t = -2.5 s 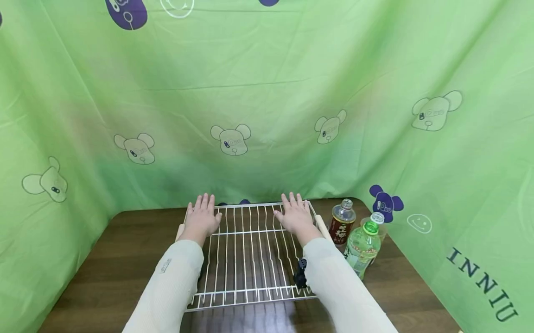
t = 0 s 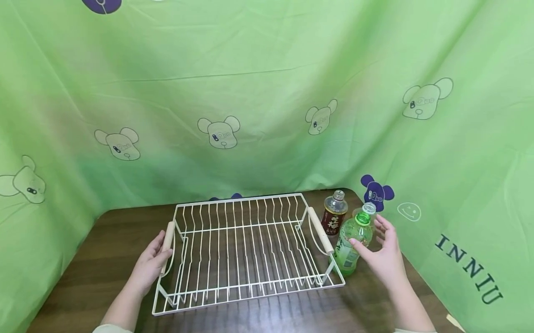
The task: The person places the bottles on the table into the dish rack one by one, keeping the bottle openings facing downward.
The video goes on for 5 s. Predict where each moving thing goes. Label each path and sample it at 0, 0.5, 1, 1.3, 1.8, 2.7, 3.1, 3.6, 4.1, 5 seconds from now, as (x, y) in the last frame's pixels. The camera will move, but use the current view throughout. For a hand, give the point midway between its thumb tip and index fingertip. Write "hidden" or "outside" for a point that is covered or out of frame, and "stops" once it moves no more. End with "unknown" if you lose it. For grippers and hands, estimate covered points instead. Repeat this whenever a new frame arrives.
green plastic bottle: (353, 242) (353, 243) (354, 241) (354, 241) (350, 225) (304, 198) (288, 202) (267, 209) (251, 225) (246, 233)
left hand: (182, 240) (181, 241) (182, 241) (182, 241) (182, 240) (183, 240) (183, 239) (184, 225) (223, 219) (245, 234)
right hand: (380, 228) (375, 237) (373, 237) (374, 236) (369, 216) (315, 192) (297, 196) (276, 206) (259, 223) (251, 234)

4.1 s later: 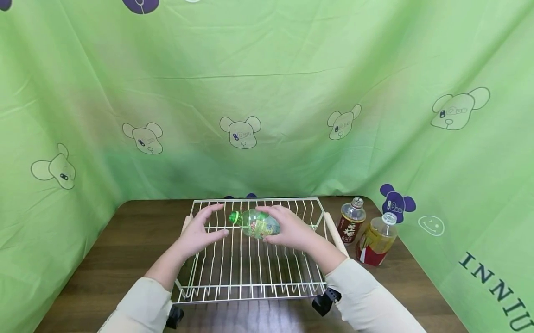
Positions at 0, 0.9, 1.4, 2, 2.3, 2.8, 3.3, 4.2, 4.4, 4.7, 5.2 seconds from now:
green plastic bottle: (265, 226) (260, 233) (255, 228) (244, 212) (241, 206) (245, 204) (253, 209) (251, 210) (249, 208) (242, 206) (231, 205)
left hand: (239, 218) (260, 234) (253, 230) (239, 219) (235, 217) (239, 219) (251, 230) (242, 227) (223, 220) (200, 222) (199, 236)
right hand: (274, 224) (266, 235) (269, 224) (277, 209) (283, 205) (288, 202) (286, 198) (277, 195) (273, 193) (266, 191) (253, 192)

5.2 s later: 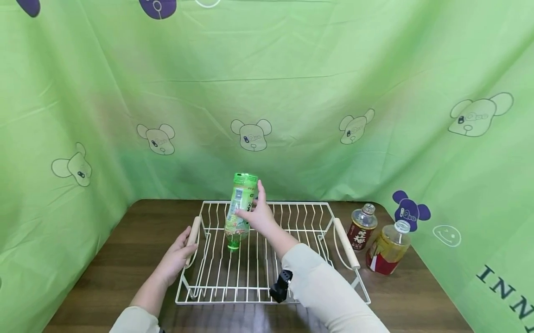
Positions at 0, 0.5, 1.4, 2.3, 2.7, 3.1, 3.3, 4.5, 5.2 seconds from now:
green plastic bottle: (240, 207) (231, 216) (229, 216) stops
right hand: (262, 195) (251, 200) (248, 202) (248, 203) (255, 199) (271, 189) (289, 186) (412, 208) (427, 237)

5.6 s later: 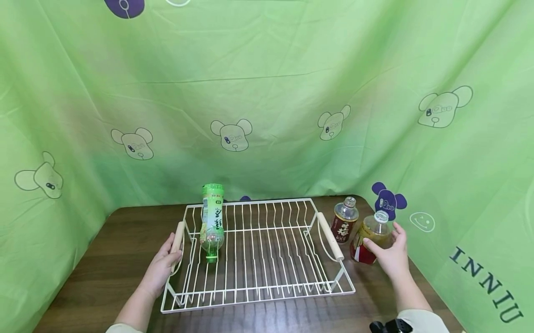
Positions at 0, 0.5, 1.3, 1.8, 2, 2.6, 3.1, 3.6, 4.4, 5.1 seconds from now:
bottle with gold and red label: (370, 239) (372, 238) (376, 236) (373, 229) (371, 224) (356, 213) (334, 205) (307, 208) (280, 221) (267, 234)
left hand: (192, 242) (191, 242) (191, 243) (191, 242) (191, 242) (191, 242) (191, 242) (192, 242) (209, 224) (255, 222)
right hand: (396, 231) (392, 232) (396, 228) (392, 217) (389, 214) (372, 202) (349, 194) (318, 197) (287, 212) (271, 228)

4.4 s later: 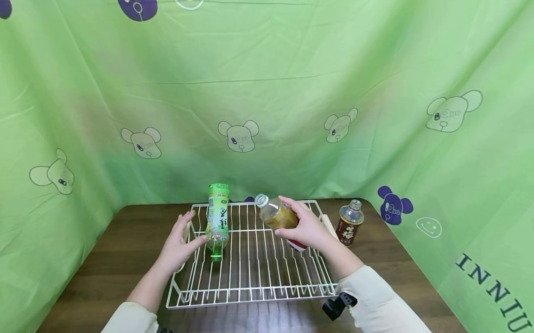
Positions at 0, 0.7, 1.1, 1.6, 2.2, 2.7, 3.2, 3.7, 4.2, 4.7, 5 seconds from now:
bottle with gold and red label: (285, 222) (271, 234) (267, 238) (267, 237) (261, 231) (249, 218) (245, 209) (254, 210) (258, 212) stops
left hand: (214, 223) (259, 222) (266, 230) (266, 233) (258, 227) (243, 219) (238, 216) (251, 224) (259, 232) (260, 233) (248, 224)
right hand: (291, 214) (276, 229) (270, 235) (270, 235) (278, 224) (290, 218) (287, 218) (289, 208) (287, 204) (287, 203) (287, 200)

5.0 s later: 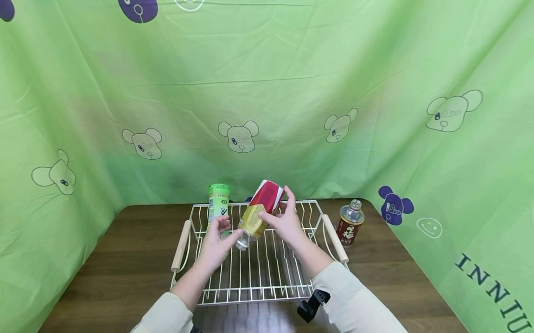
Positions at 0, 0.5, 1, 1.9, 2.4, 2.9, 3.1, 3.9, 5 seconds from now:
bottle with gold and red label: (260, 211) (258, 211) (256, 217) (254, 224) stops
left hand: (249, 224) (204, 214) (199, 227) (200, 233) stops
right hand: (287, 200) (283, 197) (277, 201) (273, 206) (273, 206) (280, 202) (289, 198) (341, 190) (379, 211)

